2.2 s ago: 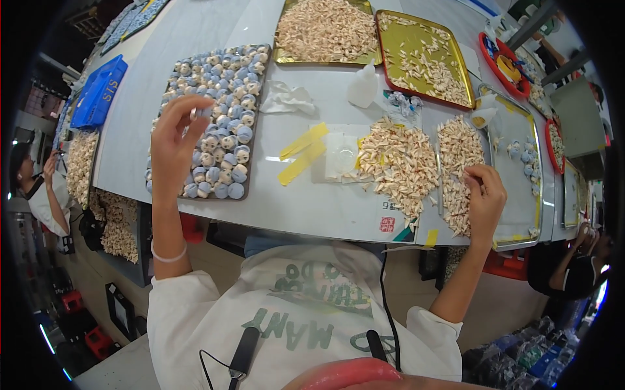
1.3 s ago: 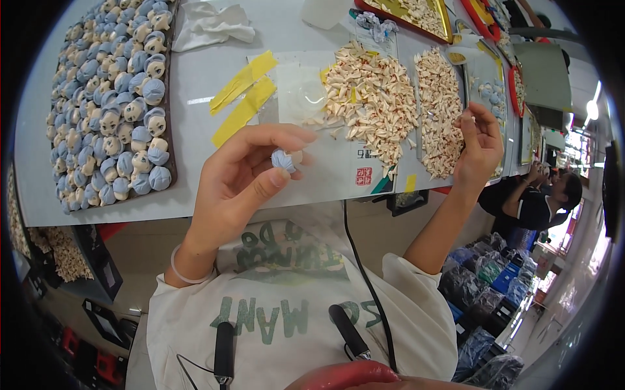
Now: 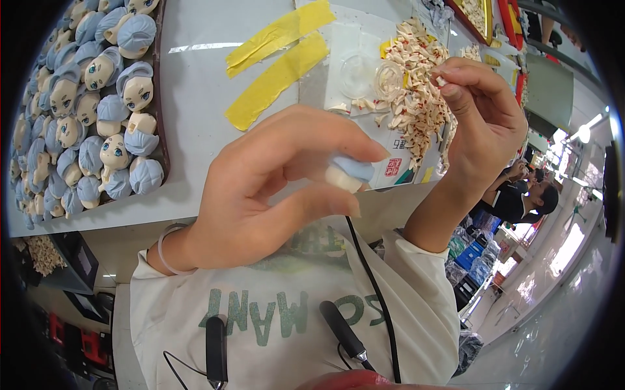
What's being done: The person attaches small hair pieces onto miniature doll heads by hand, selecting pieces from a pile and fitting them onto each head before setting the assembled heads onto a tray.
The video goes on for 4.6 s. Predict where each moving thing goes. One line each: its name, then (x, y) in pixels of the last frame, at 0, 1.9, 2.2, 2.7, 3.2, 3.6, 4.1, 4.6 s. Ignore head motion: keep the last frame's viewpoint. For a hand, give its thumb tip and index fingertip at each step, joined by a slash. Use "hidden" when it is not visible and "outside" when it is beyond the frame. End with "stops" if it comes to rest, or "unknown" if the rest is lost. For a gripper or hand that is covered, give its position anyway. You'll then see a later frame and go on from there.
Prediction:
blue-haired doll head: (349, 173) (344, 189) (342, 165) (334, 153) (333, 150) (344, 168) (359, 174) (355, 167)
small pointed cream piece: (440, 81) (365, 177) (363, 171) (351, 159) (326, 139) (321, 164) (323, 164) (326, 163)
small pointed cream piece: hidden hidden hidden hidden (461, 135) (448, 102) (400, 94) (394, 174)
left hand: (350, 220)/(357, 152) (344, 204)/(357, 164) (344, 188)/(360, 152) (341, 184)/(341, 134) (341, 175)/(349, 119) (354, 209)/(358, 150) (363, 220)/(357, 136) (363, 215)/(344, 117)
right hand: (445, 85)/(454, 70) (354, 183)/(384, 181) (450, 110)/(456, 99) (452, 98)/(454, 90) (460, 136)/(475, 127) (443, 107)/(460, 95) (419, 84)/(425, 82) (385, 174)/(415, 166)

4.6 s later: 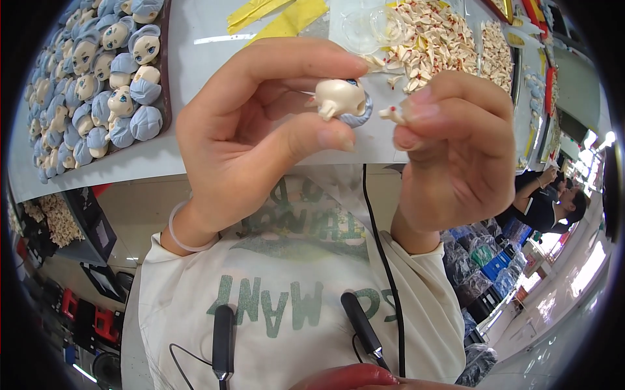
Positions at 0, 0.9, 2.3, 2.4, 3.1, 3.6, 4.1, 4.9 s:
blue-haired doll head: hidden hidden hidden hidden hidden (254, 110) (318, 95) (335, 111)
small pointed cream piece: (393, 114) (372, 113) hidden hidden hidden hidden hidden hidden
small pointed cream piece: hidden hidden hidden hidden hidden hidden (502, 90) (448, 35)
left hand: (352, 153)/(332, 56) (343, 132)/(314, 34) (75, 79)/(61, 57) (74, 76)/(65, 52) unknown
right hand: (384, 116)/(415, 101) (337, 135)/(381, 84) (505, 122)/(509, 104) (498, 118)/(500, 105) (514, 107)/(514, 100) (522, 115)/(525, 109) (512, 107)/(515, 95) (456, 37)/(464, 23)

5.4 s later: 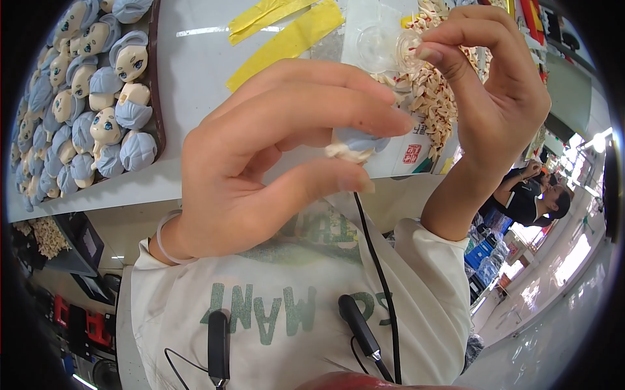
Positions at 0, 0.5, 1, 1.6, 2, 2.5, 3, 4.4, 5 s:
blue-haired doll head: (357, 143) (357, 151) (346, 164) (352, 131) (351, 130) (330, 122) (332, 121) (353, 146) (352, 139)
small pointed cream piece: (416, 53) (378, 167) (366, 172) (369, 143) (370, 140) (327, 112) (301, 118) (320, 154) (316, 141)
small pointed cream piece: hidden hidden hidden hidden hidden hidden (457, 79) (422, 67) (397, 146)
left hand: (357, 188)/(363, 121) (361, 211)/(360, 115) (343, 189)/(358, 133) (359, 171)/(353, 86) (356, 165)/(355, 88) (347, 150)/(347, 86) (342, 146)/(341, 101) (352, 187)/(358, 117) (365, 207)/(341, 85)
right hand: (428, 47)/(442, 36) (359, 182)/(408, 152) (357, 184)/(392, 162) (451, 77)/(452, 62) (451, 63)/(454, 59) (440, 87)/(442, 69) (459, 82)/(465, 77) (431, 65)/(446, 54) (385, 154)/(422, 139)

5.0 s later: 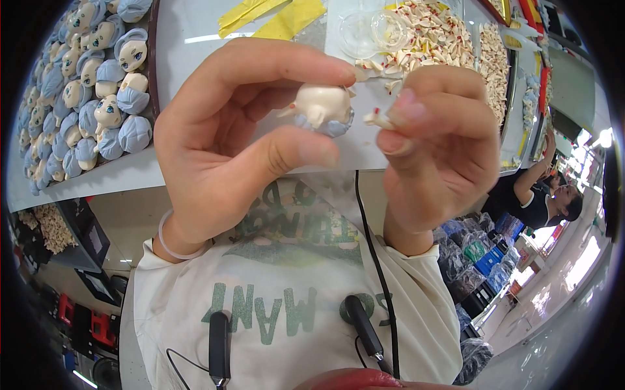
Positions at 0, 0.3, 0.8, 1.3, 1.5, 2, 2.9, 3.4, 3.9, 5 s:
blue-haired doll head: (324, 108) (326, 112) (319, 111) (421, 113) (533, 119) (526, 90) hidden hidden hidden hidden
blue-haired doll head: hidden hidden hidden hidden hidden hidden hidden (50, 66) (173, 119) (319, 114)
small pointed cream piece: (288, 111) (288, 118) (283, 117) (404, 96) hidden hidden hidden hidden hidden hidden
small pointed cream piece: (379, 120) (361, 114) (346, 111) hidden hidden hidden hidden hidden hidden hidden
left hand: (340, 176)/(315, 61) (346, 180)/(313, 54) (343, 164)/(305, 56) (332, 158)/(294, 37) (335, 134)/(320, 60) (321, 130)/(334, 115) (72, 66)/(72, 32) unknown
right hand: (368, 130)/(404, 110) (353, 118)/(385, 109) (343, 121)/(365, 116) (420, 118)/(460, 88) (523, 120)/(534, 111) (526, 104)/(533, 81) (505, 91)/(505, 86) (504, 90)/(506, 89) (515, 89)/(518, 85) (519, 104)/(524, 101)

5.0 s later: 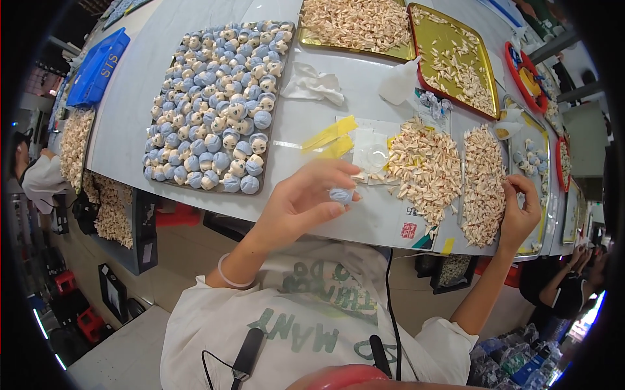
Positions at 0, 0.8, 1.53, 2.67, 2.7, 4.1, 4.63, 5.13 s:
blue-haired doll head: (341, 195) (335, 194) (339, 188) (360, 236) (360, 237) (352, 189) (342, 200) (341, 199)
small pointed cream piece: (504, 182) (394, 156) (389, 197) (372, 232) (372, 233) hidden hidden hidden
small pointed cream piece: hidden hidden hidden hidden hidden (441, 165) (388, 160) (361, 201)
left hand: (341, 210)/(351, 184) (339, 214)/(347, 181) (335, 202)/(340, 171) (362, 248)/(369, 218) (361, 248)/(369, 218) (343, 212)/(348, 188) (345, 226)/(350, 184) (342, 231)/(345, 183)
right hand: (508, 184)/(511, 180) (404, 160)/(406, 150) (381, 208)/(403, 191) (370, 227)/(383, 227) (370, 228)/(383, 227) (443, 166)/(449, 153) (396, 159)/(398, 149) (356, 209)/(369, 195)

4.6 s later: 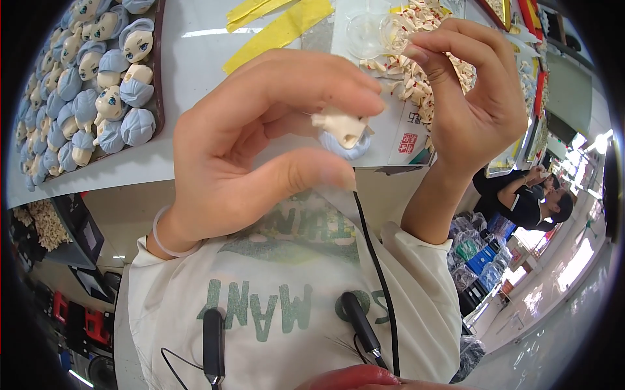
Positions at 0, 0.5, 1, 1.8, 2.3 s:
blue-haired doll head: (344, 133) (341, 129) (338, 129) (378, 135) (512, 139)
small pointed cream piece: (403, 45) (384, 133) (358, 134) (370, 130) hidden
left hand: (360, 196)/(353, 91) (352, 203)/(342, 89) (339, 176)/(342, 92) (336, 141)/(366, 118) unknown
right hand: (415, 45)/(429, 33) (370, 148)/(406, 124) (356, 150)/(384, 141) (390, 131)/(402, 115) (497, 134)/(512, 128)

